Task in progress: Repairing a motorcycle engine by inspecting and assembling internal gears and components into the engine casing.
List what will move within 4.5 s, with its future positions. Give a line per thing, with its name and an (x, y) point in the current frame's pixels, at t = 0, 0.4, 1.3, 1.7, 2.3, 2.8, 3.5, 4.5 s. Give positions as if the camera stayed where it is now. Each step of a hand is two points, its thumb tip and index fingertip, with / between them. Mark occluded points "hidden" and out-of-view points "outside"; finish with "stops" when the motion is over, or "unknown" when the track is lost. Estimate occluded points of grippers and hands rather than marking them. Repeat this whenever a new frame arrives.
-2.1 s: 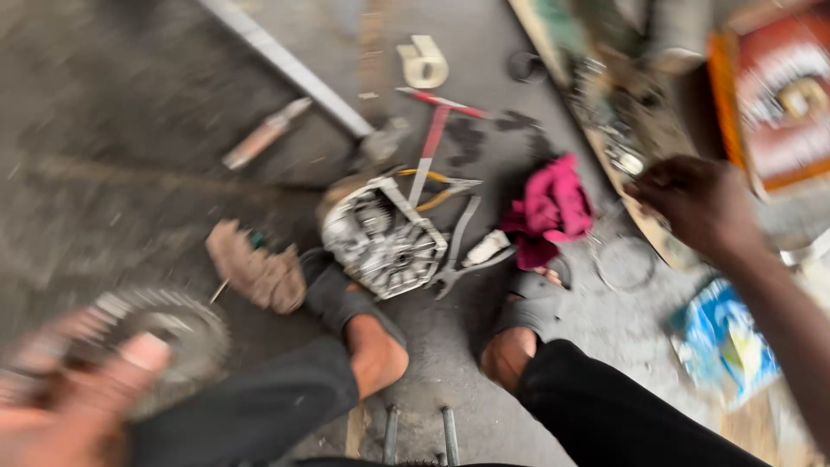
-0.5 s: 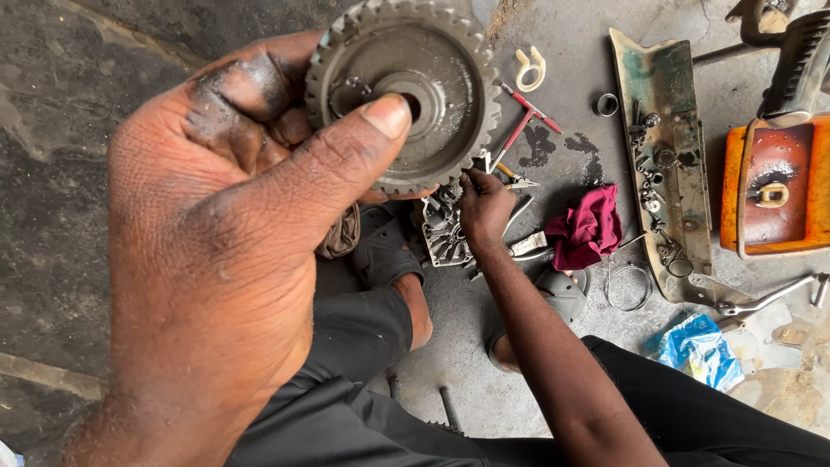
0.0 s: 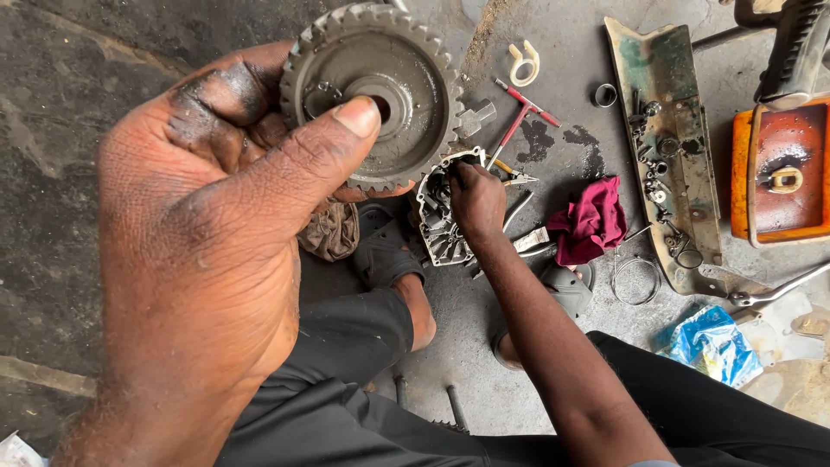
steel helical gear: (372, 99) (366, 85) (516, 190) (596, 323) (628, 382) (718, 316) (770, 445) (653, 430)
brown rag: (329, 230) (329, 230) (329, 230) (329, 230) (329, 230) (329, 230) (349, 191) (599, 309)
left hand: (341, 123)/(339, 61) (344, 100)/(336, 48) (499, 205)/(510, 151) (590, 400)/(593, 301) outside/(621, 399) (401, 156)/(413, 138) (348, 202)/(352, 177) (614, 345)/(615, 342)
right hand: (451, 172)/(453, 168) (463, 176)/(462, 167) (475, 247)/(570, 125) (518, 307)/(681, 244) (551, 352)/(741, 337) (666, 353)/outside outside (634, 449)/(731, 406)

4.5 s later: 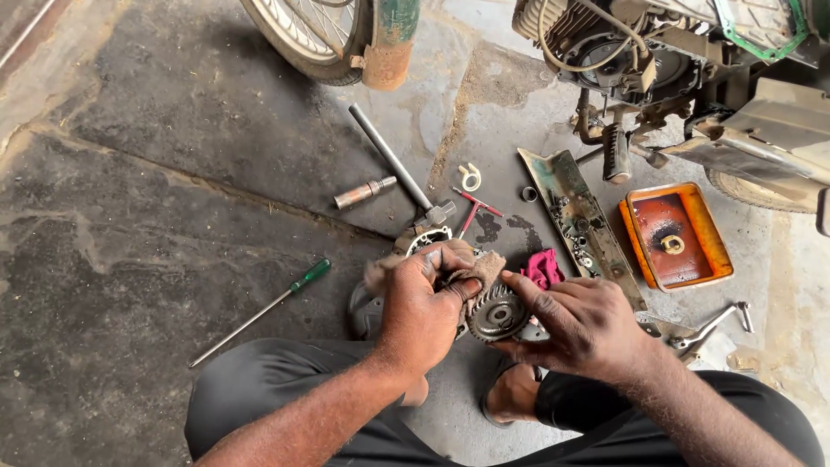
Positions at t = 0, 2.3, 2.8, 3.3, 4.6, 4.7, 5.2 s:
steel helical gear: (498, 313) hidden hidden hidden (550, 286) (554, 286) (497, 223)
brown rag: (469, 271) (490, 317) (495, 316) (496, 307) (468, 262) (459, 259) (464, 303)
left hand: (477, 283)/(474, 278) (481, 336)/(486, 320) (490, 303)/(496, 299) (490, 301)/(487, 301) (542, 318)/(555, 301) (539, 323)/(556, 307) (467, 242)/(457, 216)

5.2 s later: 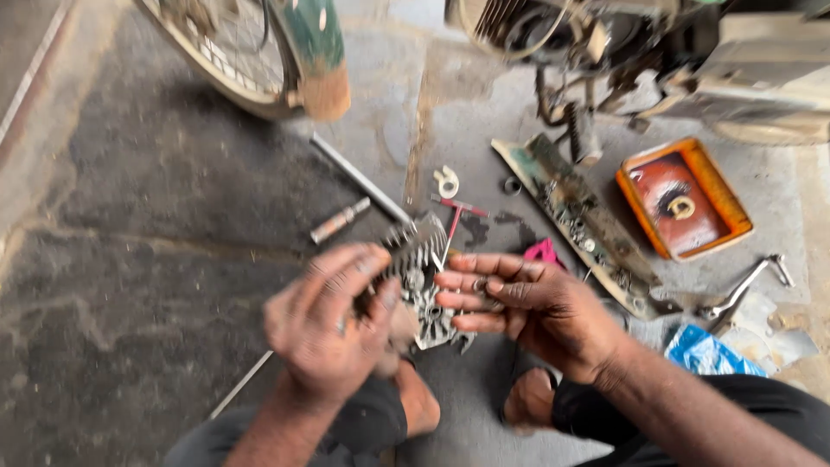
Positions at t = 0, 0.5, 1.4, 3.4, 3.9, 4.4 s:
steel helical gear: (415, 246) (289, 210) (428, 267) hidden (507, 400) (502, 394)
brown rag: (398, 331) (259, 287) (307, 285) (396, 382) (394, 366) (392, 347)
left hand: (392, 270)/(371, 250) (260, 231)/(236, 218) (413, 282)/(393, 271) (410, 370)/(387, 347) (464, 400)/(465, 408) (466, 399)/(464, 385)
right hand: (494, 271)/(456, 258) (481, 248)/(472, 253) (431, 313)/(454, 239) unknown

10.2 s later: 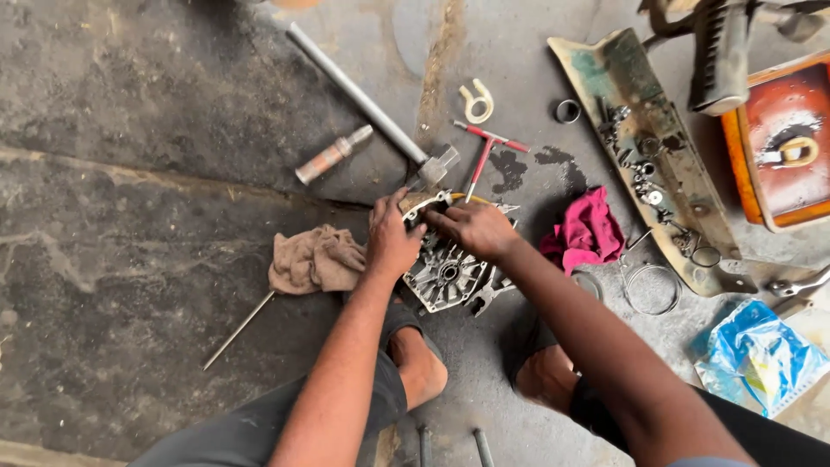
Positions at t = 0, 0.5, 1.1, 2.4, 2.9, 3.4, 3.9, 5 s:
small metal washer: hidden (460, 214) (433, 228) hidden hidden hidden hidden hidden
left hand: (425, 225)/(403, 184) (414, 197)/(403, 181) (435, 233)/(430, 227) (422, 233)/(401, 206) stops
right hand: (447, 230)/(430, 207) (497, 179)/(454, 177) (443, 218)/(435, 216) (436, 233)/(436, 225) (436, 234)/(435, 226) (437, 233)/(437, 226) (442, 238)/(434, 228) (438, 243)/(432, 225)

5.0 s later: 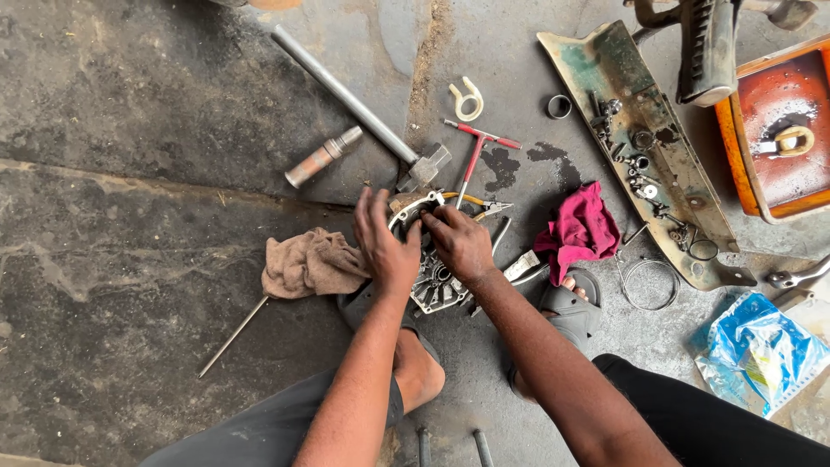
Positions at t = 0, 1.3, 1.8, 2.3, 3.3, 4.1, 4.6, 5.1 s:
steel helical gear: hidden (417, 219) (420, 219) (421, 217) (422, 218) (431, 198) (436, 199) (436, 202)
yellow-handled pliers: (480, 205) (480, 205) (457, 201) (451, 187) (461, 207) (718, 356) (432, 348) (453, 261)
aluminium engine casing: (432, 252) (436, 257) (436, 255) (436, 254) (434, 255) (442, 243) stops
left hand: (418, 224)/(390, 195) (415, 224)/(414, 223) (416, 226)/(414, 226) (417, 224)/(415, 225) (413, 225)/(413, 223) (427, 206)/(428, 202) (426, 210)/(429, 205) (424, 213)/(431, 203)
right hand: (431, 231)/(425, 212) (473, 222)/(466, 195) (477, 221)/(474, 184) (480, 214)/(473, 181) (497, 220)/(488, 195) outside/(674, 117) (493, 248)/(485, 229) (457, 235)/(456, 224)

